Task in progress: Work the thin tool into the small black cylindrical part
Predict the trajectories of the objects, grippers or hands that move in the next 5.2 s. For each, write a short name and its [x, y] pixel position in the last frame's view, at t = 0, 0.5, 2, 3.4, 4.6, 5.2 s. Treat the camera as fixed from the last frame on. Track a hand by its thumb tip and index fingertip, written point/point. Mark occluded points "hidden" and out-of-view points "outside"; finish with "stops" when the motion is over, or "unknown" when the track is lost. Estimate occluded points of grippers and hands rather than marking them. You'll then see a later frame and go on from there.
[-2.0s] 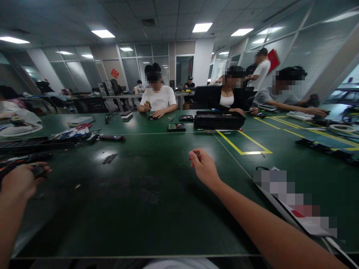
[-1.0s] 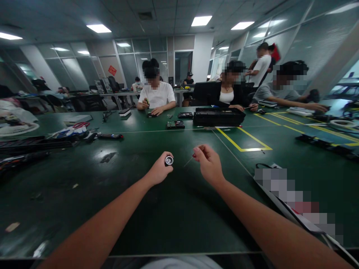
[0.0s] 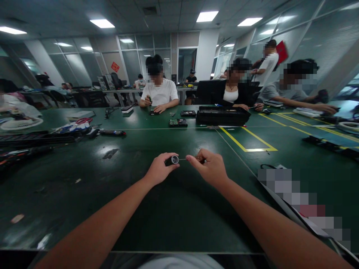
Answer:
right hand: [188, 157]/[198, 165] [189, 159]/[186, 156] [202, 144]/[199, 148] [192, 153]/[188, 149] [201, 145]/[198, 149] [195, 147]/[193, 152]

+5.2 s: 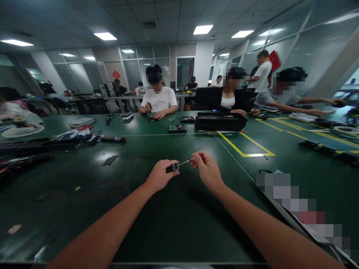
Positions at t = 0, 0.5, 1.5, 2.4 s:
thin screwdriver: [190, 160] [189, 163] [193, 158] [197, 154]
small black cylindrical part: [173, 167] [172, 166] [172, 166] [184, 172]
left hand: [179, 172]/[180, 163] [177, 171]/[177, 162] [175, 171]/[176, 162] [187, 174]/[185, 173]
right hand: [194, 153]/[192, 158] [191, 157]/[189, 162] [201, 151]/[199, 155] [204, 149]/[201, 151]

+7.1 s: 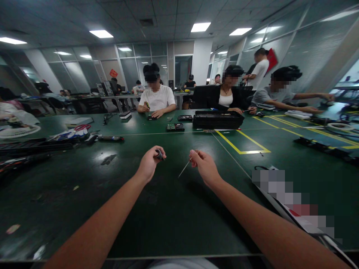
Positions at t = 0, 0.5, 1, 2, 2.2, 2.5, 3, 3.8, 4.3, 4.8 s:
thin screwdriver: [187, 164] [187, 156] [186, 157] [185, 162] [184, 162] [184, 163] [184, 164] [185, 160] [188, 157] [186, 159]
small black cylindrical part: [159, 155] [167, 163] [168, 163] [170, 165] [170, 166] [169, 165] [168, 165] [169, 164] stops
left hand: [158, 152]/[162, 152] [173, 166]/[172, 161] [173, 167]/[174, 159] [175, 170]/[176, 161] [175, 170]/[177, 161] [173, 169]/[175, 160] [173, 168]/[174, 160] [174, 169]/[175, 160] [174, 168]/[175, 158] [176, 171]/[177, 160]
right hand: [192, 151]/[190, 158] [193, 151]/[190, 152] [189, 154]/[188, 156] [182, 165]/[180, 159] [184, 159]/[182, 159] [184, 161]/[181, 163] [184, 160]/[182, 165] [187, 160]/[186, 156] [197, 149]/[194, 152] [189, 156]/[188, 156]

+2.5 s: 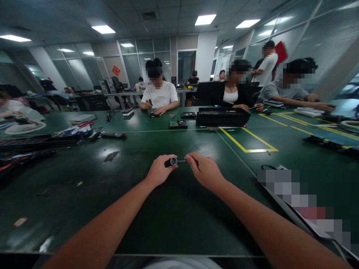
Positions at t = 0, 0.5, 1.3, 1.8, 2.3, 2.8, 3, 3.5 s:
thin screwdriver: [187, 161] [187, 161] [188, 158] [191, 155] [189, 157] [191, 156] [192, 155] [193, 154]
right hand: [188, 158]/[184, 160] [187, 157]/[185, 162] [190, 157]/[189, 153] [201, 147]/[198, 150] [193, 153]/[191, 153] [193, 153]/[191, 154] [195, 151]/[193, 152] [196, 151]/[193, 152]

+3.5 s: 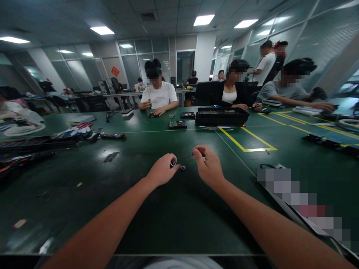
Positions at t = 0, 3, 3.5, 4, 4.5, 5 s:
thin screwdriver: [192, 154] [189, 158] [189, 159] [189, 164] [191, 168] [190, 155]
small black cylindrical part: hidden hidden hidden [77, 150] [166, 151] [173, 162]
right hand: [195, 150]/[192, 152] [191, 154]/[189, 157] [189, 154]/[188, 157] [187, 157]/[185, 155] [186, 157]/[192, 162] [195, 151]/[193, 151]

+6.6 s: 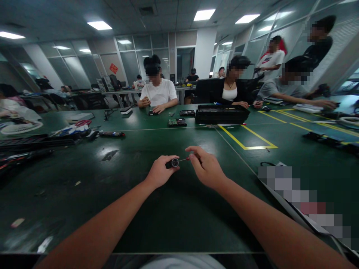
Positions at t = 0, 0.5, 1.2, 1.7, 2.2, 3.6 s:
left hand: [178, 168]/[179, 158] [177, 167]/[179, 157] [177, 167]/[179, 157] [177, 166]/[178, 156] [178, 168]/[180, 159] [175, 169]/[173, 164]
right hand: [191, 156]/[185, 151] [192, 156]/[187, 148] [196, 145]/[193, 150] [198, 146]/[194, 149] [193, 152]/[191, 154] [194, 150]/[192, 153]

